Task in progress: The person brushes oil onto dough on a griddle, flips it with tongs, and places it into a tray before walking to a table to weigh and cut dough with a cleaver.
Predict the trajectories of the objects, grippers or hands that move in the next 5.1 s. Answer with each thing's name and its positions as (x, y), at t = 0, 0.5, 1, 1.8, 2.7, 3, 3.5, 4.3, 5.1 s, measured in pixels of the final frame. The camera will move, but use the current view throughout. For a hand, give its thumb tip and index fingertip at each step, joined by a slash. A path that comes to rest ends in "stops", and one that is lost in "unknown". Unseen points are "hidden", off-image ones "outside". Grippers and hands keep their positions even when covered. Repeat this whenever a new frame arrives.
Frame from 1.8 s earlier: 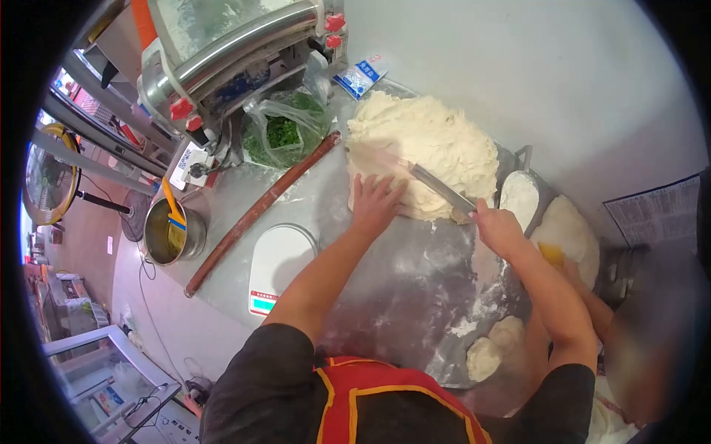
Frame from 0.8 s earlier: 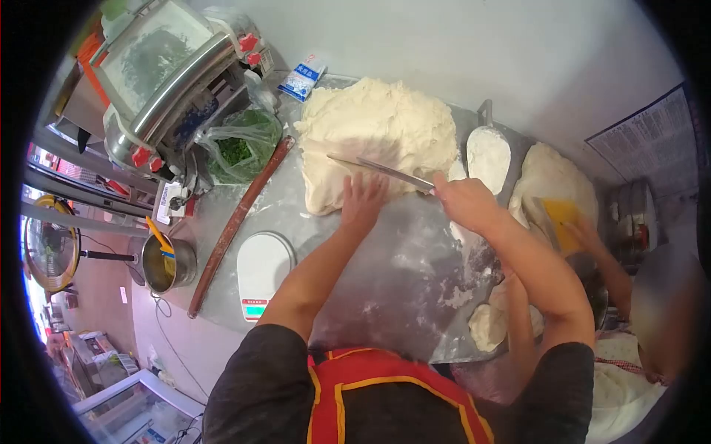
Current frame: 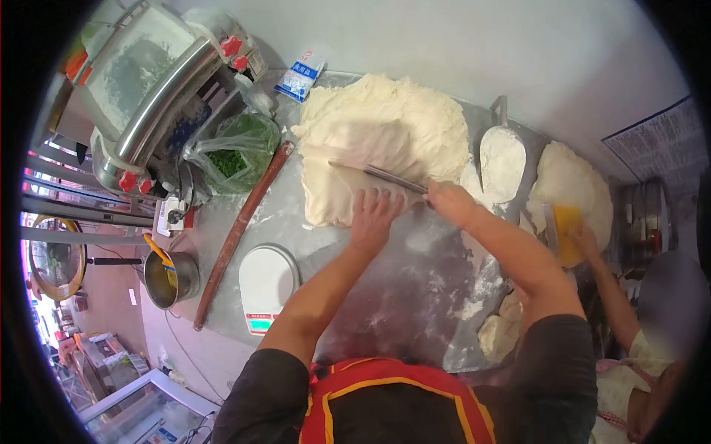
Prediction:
steel cleaver with wooden handle: (400, 181) (464, 233) (412, 247) (340, 164) (342, 273) (440, 238) (471, 323) (464, 285) (455, 354)
elongated slab of dough: (350, 194) (351, 204) (344, 197) (336, 207) (368, 288) (383, 300) (392, 311) (401, 292) (410, 330)
left hand: (390, 215)/(401, 197) (363, 253)/(376, 234) (394, 221)/(400, 200) (327, 184)/(300, 171) (350, 295)/(341, 281) (342, 289)/(329, 273) (403, 345)/(412, 319) (398, 318)/(406, 296) (421, 337)/(420, 300)
right hand: (434, 195)/(434, 187) (490, 251)/(492, 244) (409, 261)/(411, 266) (379, 191)/(389, 183) (380, 268)/(381, 263) (445, 280)/(454, 270) (467, 349)/(470, 346) (449, 325)/(450, 316) (449, 380)/(452, 375)

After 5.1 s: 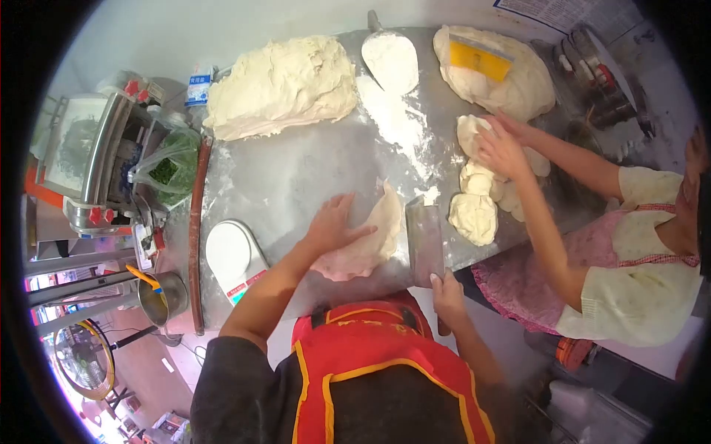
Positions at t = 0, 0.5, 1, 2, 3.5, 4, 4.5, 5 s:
steel cleaver with wooden handle: (427, 246) (366, 201) (478, 229) (465, 213) (438, 195) (485, 214) (450, 191) (425, 196)
elongated slab of dough: (367, 239) (296, 209) (274, 203) (274, 203) (274, 203) (274, 203) (274, 203) (287, 200)
left hand: (373, 237)/(358, 203) (288, 200)/(287, 196) (444, 234)/(450, 207) (392, 180)/(388, 167) (209, 193)/(199, 181) (432, 195)/(428, 166) (382, 219)/(370, 192) (282, 179)/(261, 171)
right hand: (434, 276)/(438, 272) (388, 242)/(393, 233) (473, 265)/(474, 259) (467, 246)/(465, 247) (441, 230)/(440, 229) (482, 243)/(479, 243) (455, 225)/(452, 224) (432, 233)/(430, 230)

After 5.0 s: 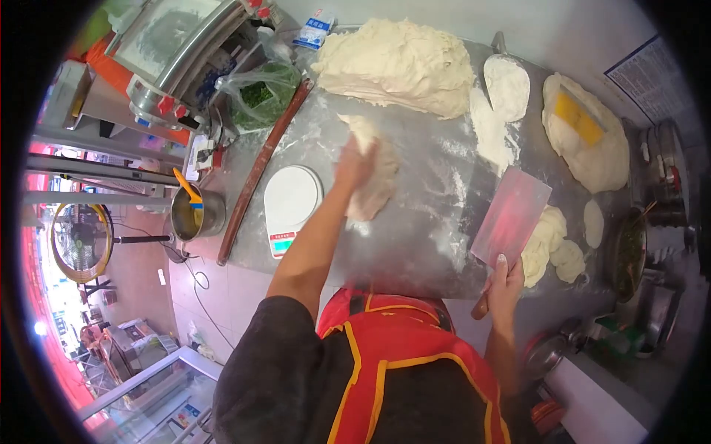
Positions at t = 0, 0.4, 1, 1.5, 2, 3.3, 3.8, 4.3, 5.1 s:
steel cleaver with wooden handle: (510, 222) (513, 218) (494, 210) (427, 193) (387, 197) (365, 178) (394, 198) (376, 207) (268, 226)
elongated slab of dough: (372, 172) (430, 195) (398, 180) (390, 187) (375, 188) stops
small lump of dough: hidden hidden hidden hidden (367, 188) (284, 195) (280, 195) stops
left hand: (379, 150)/(359, 134) (427, 221)/(419, 178) (399, 195)/(399, 170) (386, 201)/(374, 172) (357, 188)/(351, 168) (267, 200)/(257, 189) (369, 230)/(365, 216) (334, 235)/(326, 223) (269, 218)/(268, 218)
right hand: (503, 257)/(500, 254) (504, 254)/(502, 249) (489, 249)/(488, 242) (437, 234)/(446, 229) (401, 232)/(410, 226) (380, 205)/(389, 199) (410, 230)/(419, 226) (395, 239)/(404, 236) (302, 242)/(304, 235)

